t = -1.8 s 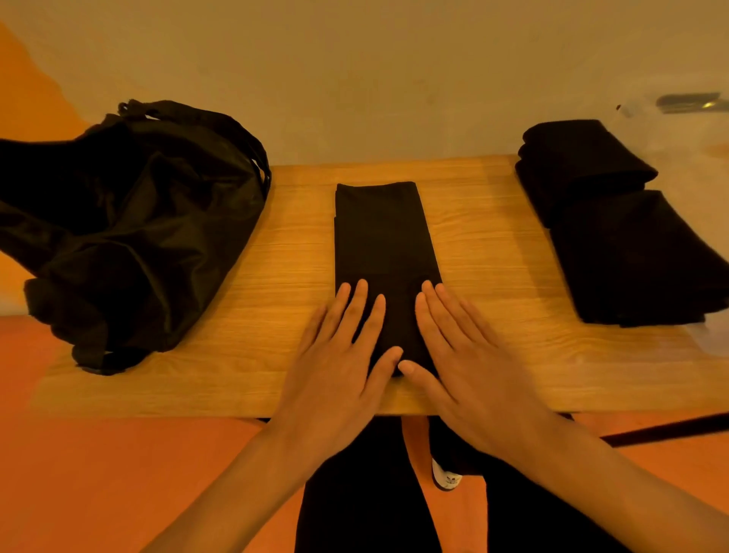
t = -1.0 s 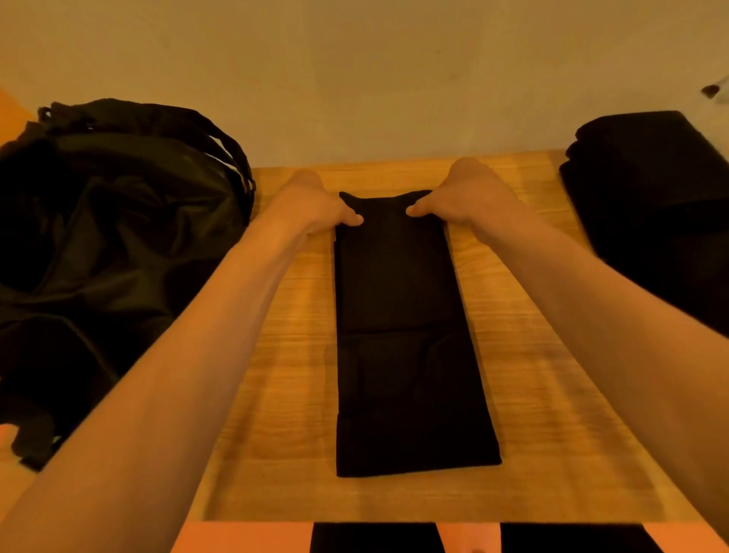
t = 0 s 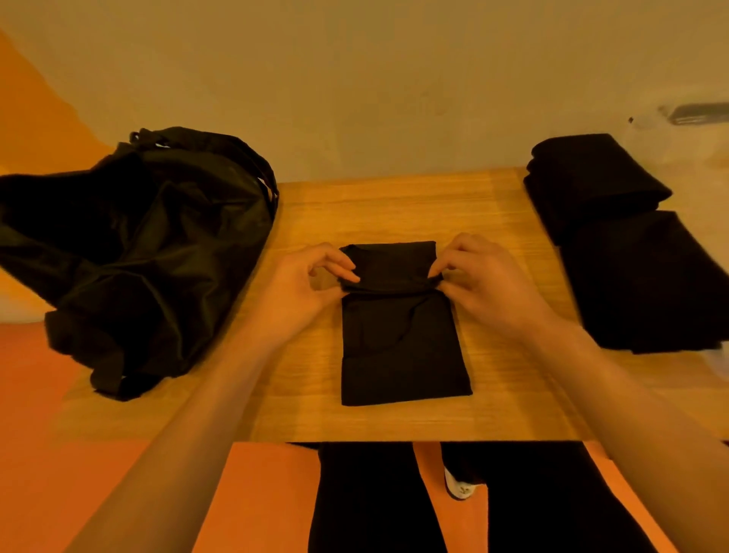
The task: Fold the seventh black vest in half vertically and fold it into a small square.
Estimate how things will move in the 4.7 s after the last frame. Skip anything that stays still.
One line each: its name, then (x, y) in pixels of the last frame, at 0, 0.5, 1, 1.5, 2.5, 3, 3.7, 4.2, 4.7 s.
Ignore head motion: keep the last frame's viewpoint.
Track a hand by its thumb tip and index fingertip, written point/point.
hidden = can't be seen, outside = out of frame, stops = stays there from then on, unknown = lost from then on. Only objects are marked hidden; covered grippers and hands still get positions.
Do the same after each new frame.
black vest: (400, 325) (400, 323) (402, 325) (397, 325) (397, 347) (396, 349) (390, 354) (390, 354) (399, 351)
left hand: (347, 291)/(354, 267) (340, 259)/(362, 239) (379, 302)/(371, 244) (362, 404)/(362, 383) (349, 301)/(350, 291) (348, 310)/(345, 307) (382, 345)/(365, 295) (371, 317)/(355, 262) (358, 314)/(342, 287)
right hand: (437, 286)/(427, 274) (449, 256)/(429, 242) (428, 303)/(424, 244) (461, 406)/(439, 376) (433, 291)/(430, 299) (422, 299)/(423, 302) (399, 345)/(396, 287) (412, 319)/(410, 263) (418, 301)/(418, 278)

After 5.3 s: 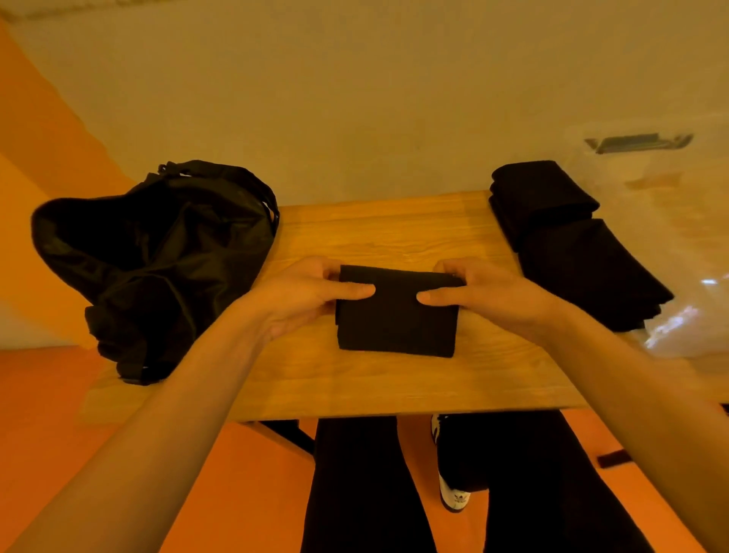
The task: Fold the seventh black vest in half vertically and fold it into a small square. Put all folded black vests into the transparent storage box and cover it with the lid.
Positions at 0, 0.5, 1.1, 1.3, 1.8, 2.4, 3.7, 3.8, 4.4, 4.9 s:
black vest: (399, 311) (524, 310) (607, 258) (601, 264) (608, 281) hidden hidden hidden hidden hidden
stack of folded black vests: (592, 271) (592, 271) (592, 271) (592, 271) (592, 271) (598, 272) (571, 125) (613, 95) outside (689, 184)
left hand: (373, 296)/(374, 279) (496, 274)/(488, 269) (607, 211)/(595, 202) (600, 220)/(590, 208) (623, 257)/(623, 232) (568, 234)/(541, 244) (587, 114)/(551, 124) (634, 74)/(583, 90) outside/(726, 119) (708, 153)/(666, 179)
right hand: (414, 295)/(416, 287) (568, 293)/(562, 293) (657, 283)/(653, 289) (653, 278)/(648, 291) (655, 281)/(637, 300) (638, 277)/(625, 290) (628, 36)/(624, 108) outside/(621, 87) outside (713, 149)/(695, 172)

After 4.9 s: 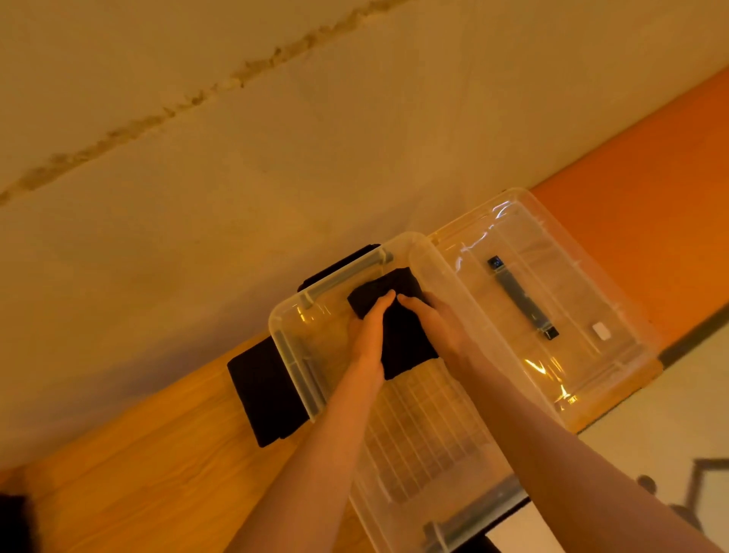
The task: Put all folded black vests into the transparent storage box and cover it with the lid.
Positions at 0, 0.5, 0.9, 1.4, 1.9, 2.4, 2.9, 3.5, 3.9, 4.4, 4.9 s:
stack of folded black vests: (396, 322) (397, 317) (406, 297) (411, 315) stops
stack of folded black vests: (265, 390) (265, 390) (265, 390) (265, 390) (264, 376) (278, 376) (231, 418) (421, 435) (439, 423) (451, 386) (461, 410)
left hand: (399, 294)/(385, 300) (375, 305)/(369, 304) (384, 293)/(388, 290) (261, 400)/(273, 372) (248, 384)/(255, 374) (280, 383)/(277, 377) (214, 413)/(195, 387) (418, 411)/(405, 383) (440, 395)/(434, 394) (437, 376)/(435, 375) (405, 399)/(394, 390)
right hand: (401, 292)/(402, 293) (414, 304)/(423, 309) (418, 320)/(434, 289) (357, 382)/(342, 347) (232, 415)/(251, 370) (265, 401)/(288, 369) (218, 406)/(255, 345) (420, 410)/(440, 369) (444, 400)/(456, 392) (463, 412)/(484, 366) (569, 379)/(564, 352)

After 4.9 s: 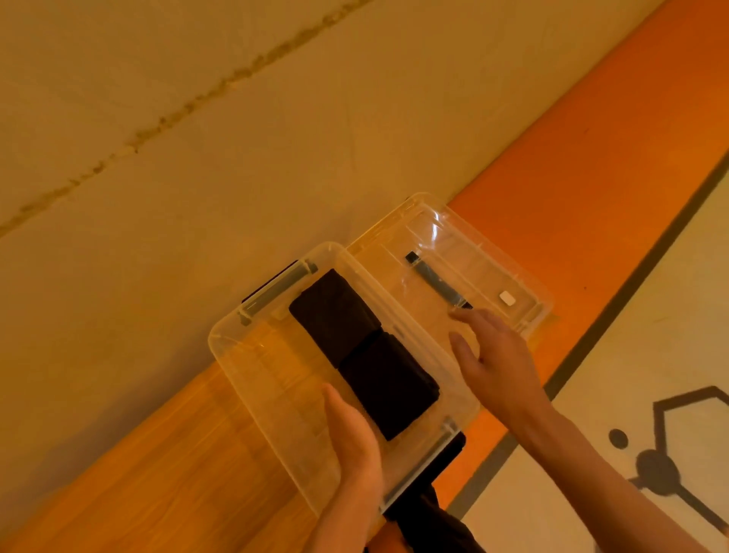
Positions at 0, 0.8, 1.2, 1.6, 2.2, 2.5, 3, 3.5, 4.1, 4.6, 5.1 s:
transparent lid with black handle: (441, 282) (452, 274) (456, 282) (378, 343) (347, 371) (343, 372) (347, 369) (358, 364) (357, 367) (344, 368) (342, 362)
left hand: (330, 385)/(329, 384) (457, 265)/(444, 255) (445, 258)/(416, 264) (343, 376)/(289, 343) (289, 442)/(252, 416) (317, 422)/(284, 394) (320, 412)/(287, 387) (363, 401)/(316, 362) (363, 398)/(310, 363) (334, 334)/(303, 274) (318, 340)/(299, 269)
right hand: (450, 333)/(447, 313) (549, 249)/(549, 257) (446, 349)/(460, 321) (414, 338)/(437, 286) (385, 369)/(406, 303) (367, 380)/(370, 318) (368, 368)/(371, 317) (275, 313)/(271, 284) (270, 307)/(267, 280) (417, 433)/(501, 405) (409, 447)/(414, 456)

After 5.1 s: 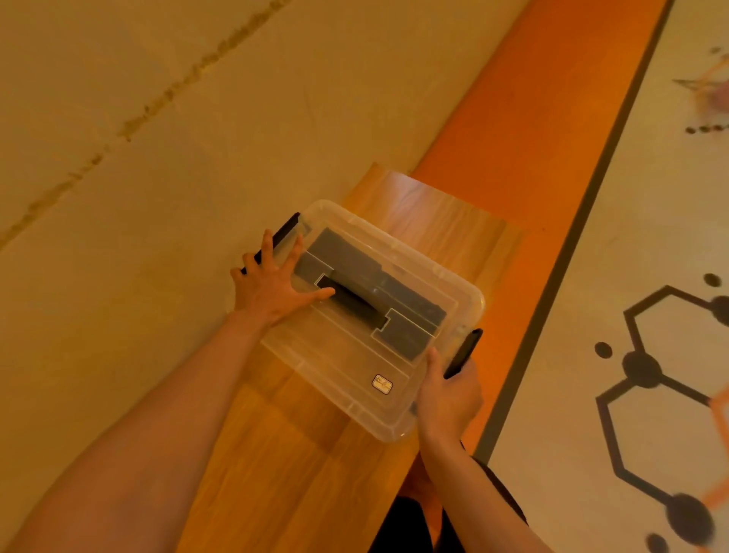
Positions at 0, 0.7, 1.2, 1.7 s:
transparent lid with black handle: (354, 308) (327, 300) (294, 292) (297, 293)
transparent storage box: (354, 322) (332, 312) (303, 303) (307, 305)
left hand: (331, 286)/(298, 229) (310, 332)/(244, 312) (306, 335)/(237, 346) (300, 329)/(244, 321)
right hand: (435, 348)/(441, 355) (397, 246)/(420, 225) (327, 221)/(339, 188) (323, 268)/(303, 233)

